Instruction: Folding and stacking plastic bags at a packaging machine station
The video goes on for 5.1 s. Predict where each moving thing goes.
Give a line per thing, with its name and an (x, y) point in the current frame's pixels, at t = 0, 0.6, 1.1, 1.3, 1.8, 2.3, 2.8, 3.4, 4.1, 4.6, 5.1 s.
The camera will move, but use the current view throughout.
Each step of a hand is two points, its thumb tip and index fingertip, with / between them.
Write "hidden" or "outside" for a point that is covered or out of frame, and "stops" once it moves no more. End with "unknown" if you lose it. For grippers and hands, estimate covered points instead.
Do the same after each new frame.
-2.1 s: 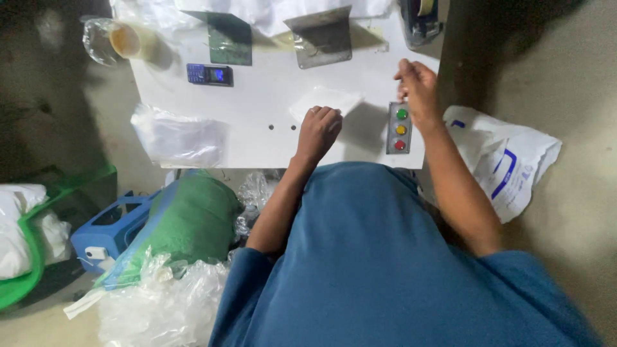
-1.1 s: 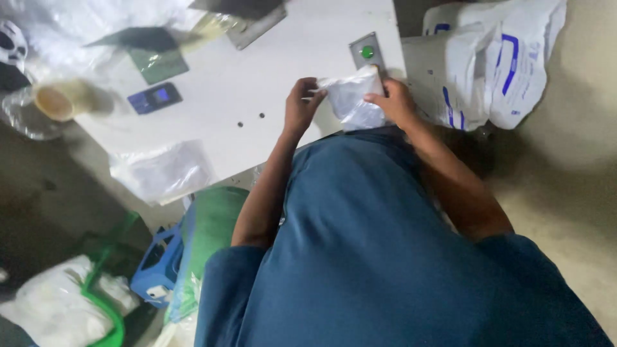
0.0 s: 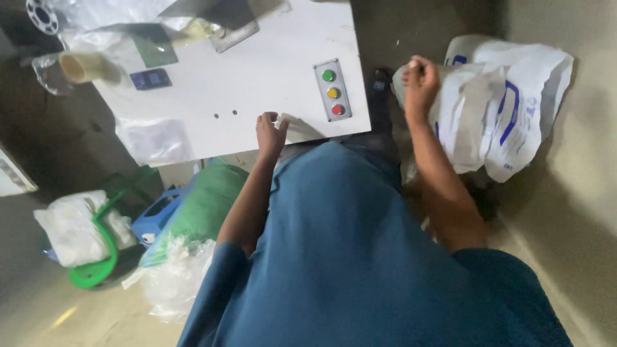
stack of clear plastic bags: hidden hidden outside outside outside (87, 163) (260, 152) (201, 114) (186, 113) (178, 109) (161, 140)
stack of clear plastic bags: hidden hidden (148, 4) (143, 14) (207, 80) (186, 73) (213, 101) stops
left hand: (286, 119)/(276, 116) (178, 79)/(190, 73) (101, 12)/(115, 32) (78, 32)/(93, 41) (162, 100)/(170, 85) (225, 139)/(167, 103) (265, 175)/(261, 147) (214, 110)/(232, 106) (137, 137)/(145, 141) (173, 124)/(176, 132) (175, 98)/(189, 100)
right hand: (415, 62)/(414, 58) (311, 117)/(314, 119) outside outside outside (216, 168)/(228, 158) (325, 135)/(308, 113) (247, 113)/(254, 85) (232, 110)/(243, 83) (231, 106)/(242, 82) (197, 140)/(201, 121)

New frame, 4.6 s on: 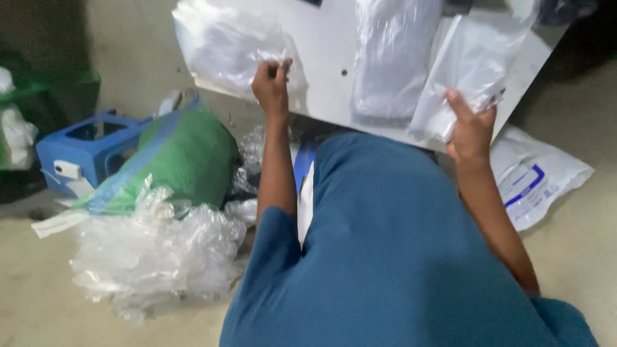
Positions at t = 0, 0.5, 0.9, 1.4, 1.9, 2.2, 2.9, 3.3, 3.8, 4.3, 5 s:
stack of clear plastic bags: (472, 72) (393, 89) (397, 98) (413, 70) (396, 78) (423, 81) (417, 124) (434, 78) (460, 69) (402, 89) (393, 104)
stack of clear plastic bags: (393, 58) (393, 58) (393, 58) (393, 58) (398, 45) (426, 70) (424, 123) (441, 76) (394, 83) hidden hidden
left hand: (288, 60)/(280, 70) (351, 41)/(349, 50) (384, 59)/(384, 60) (474, 100)/(472, 97) (392, 62)/(379, 70) (414, 117)/(399, 109) (407, 108)/(386, 83) (423, 79)/(417, 73) (369, 101)/(377, 94) (383, 104)/(383, 75) (370, 109)/(364, 105)
right hand: (449, 92)/(471, 75) (387, 106)/(398, 87) (397, 104)/(401, 82) (430, 97)/(427, 93) (412, 66)/(431, 65) (432, 107)/(432, 104) (436, 114)/(433, 109) (431, 101)/(431, 86) (457, 78)/(476, 66) (392, 97)/(388, 79) (394, 119)/(396, 104)

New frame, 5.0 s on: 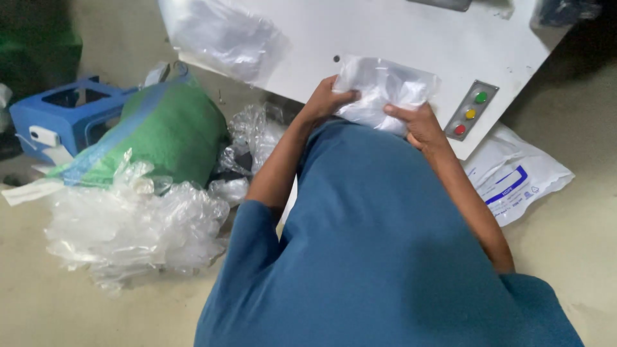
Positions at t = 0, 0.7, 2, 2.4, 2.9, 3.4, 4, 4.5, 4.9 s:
stack of clear plastic bags: (384, 92) (417, 73) (429, 73) (442, 71) (437, 65) (431, 63) (449, 79) (453, 73) (435, 71)
single clear plastic bag: hidden (276, 52) (288, 36) (294, 21) (311, 31) (371, 54) (397, 85) (426, 40) (421, 47)
left hand: (360, 96)/(354, 91) (270, 45)/(269, 44) (329, 71)/(303, 62) (305, 47)/(301, 41) (314, 25)/(312, 32) (372, 45)/(371, 51) (409, 53)/(406, 58) (466, 77)/(466, 73) (459, 65)/(455, 61)
right hand: (383, 108)/(387, 93) (429, 85)/(443, 89) (441, 84)/(454, 87) (455, 80)/(462, 83) (437, 82)/(456, 76) (443, 75)/(459, 71) (462, 86)/(474, 85) (437, 87)/(452, 74) (450, 61)/(429, 71)

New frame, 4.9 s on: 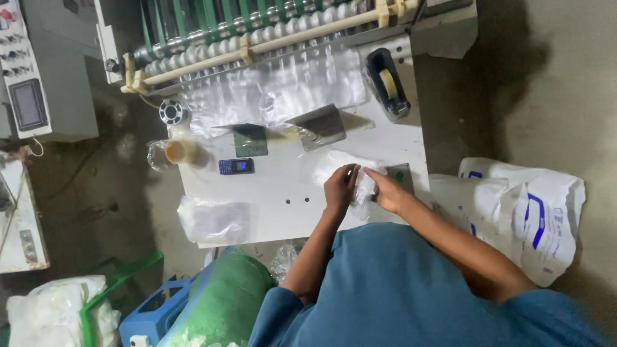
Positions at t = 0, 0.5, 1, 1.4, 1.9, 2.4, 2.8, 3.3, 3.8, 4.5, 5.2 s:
stack of clear plastic bags: (355, 175) (352, 177) (341, 183) (350, 204) (354, 202) (355, 200) (324, 196) (311, 173) (313, 185) (348, 196) (345, 198)
left hand: (360, 168)/(357, 167) (346, 185)/(345, 168) (332, 178)/(331, 164) (346, 194)/(342, 185) (347, 191)/(343, 190) (342, 191)/(340, 186) (318, 189)/(312, 187) (309, 185)/(306, 185) (336, 191)/(335, 189) (342, 195)/(337, 186) (336, 191)/(334, 185)
right hand: (361, 165)/(363, 172) (371, 154)/(378, 149) (338, 194)/(327, 175) (352, 196)/(344, 185) (352, 193)/(358, 190) (352, 192)/(351, 182) (417, 100)/(427, 97) (409, 102)/(413, 107) (362, 147)/(360, 155) (344, 197)/(356, 213) (335, 210)/(353, 185)

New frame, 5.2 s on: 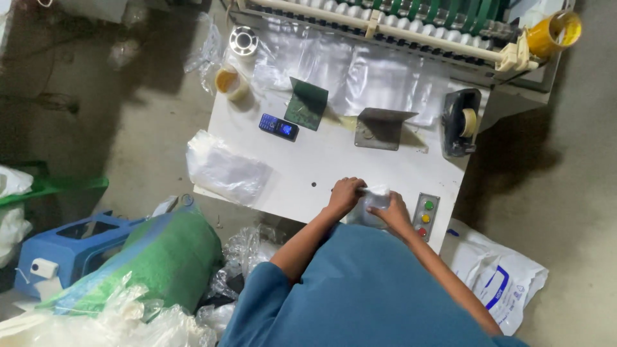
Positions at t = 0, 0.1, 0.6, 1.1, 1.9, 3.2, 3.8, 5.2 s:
stack of clear plastic bags: (372, 203) (371, 200) (364, 196) (359, 194) (329, 139) stops
stack of clear plastic bags: (393, 85) (393, 85) (393, 85) (393, 85) (393, 85) (486, 116) (415, 243) (393, 191)
stack of clear plastic bags: (308, 60) (308, 60) (308, 60) (308, 60) (308, 60) (375, 181) (355, 177) (355, 177)
left hand: (365, 193)/(365, 187) (368, 187)/(366, 179) (356, 203)/(344, 193) (349, 194)/(342, 185) (319, 129)/(323, 136) (361, 163)/(362, 160) (383, 241)/(382, 248) (264, 169)/(266, 170)
right hand: (365, 210)/(386, 195) (370, 205)/(377, 195) (360, 205)/(372, 206) (371, 213)/(374, 223) (411, 168)/(417, 162) (487, 146)/(519, 115) (424, 250)/(418, 223) (389, 198)/(396, 182)

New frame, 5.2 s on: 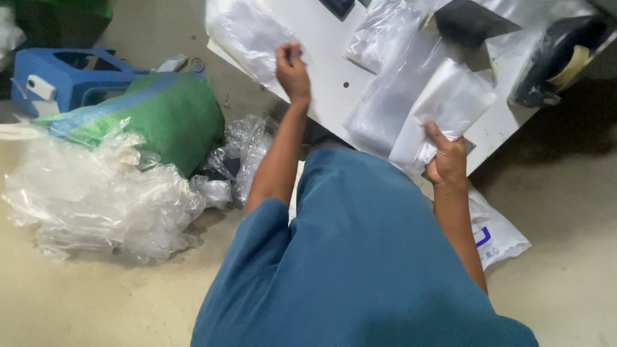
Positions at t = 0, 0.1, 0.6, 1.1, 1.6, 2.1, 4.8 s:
stack of clear plastic bags: (443, 114) (425, 112) (417, 99) (440, 105) (455, 106) (412, 146) (396, 149)
single clear plastic bag: hidden (269, 42) (280, 44) (296, 42) (379, 91) (405, 135) hidden
left hand: (295, 45)/(296, 48) (285, 48)/(277, 50) (298, 57)/(291, 63) (322, 40)/(314, 46) (388, 68)/(386, 79) (426, 123)/(426, 119) (378, 89)/(361, 77)
right hand: (428, 124)/(442, 110) (413, 126)/(427, 114) (402, 106)/(419, 101) (419, 108)/(434, 101) (434, 114)/(445, 109) (419, 117)/(414, 120) (546, 108)/(550, 107)

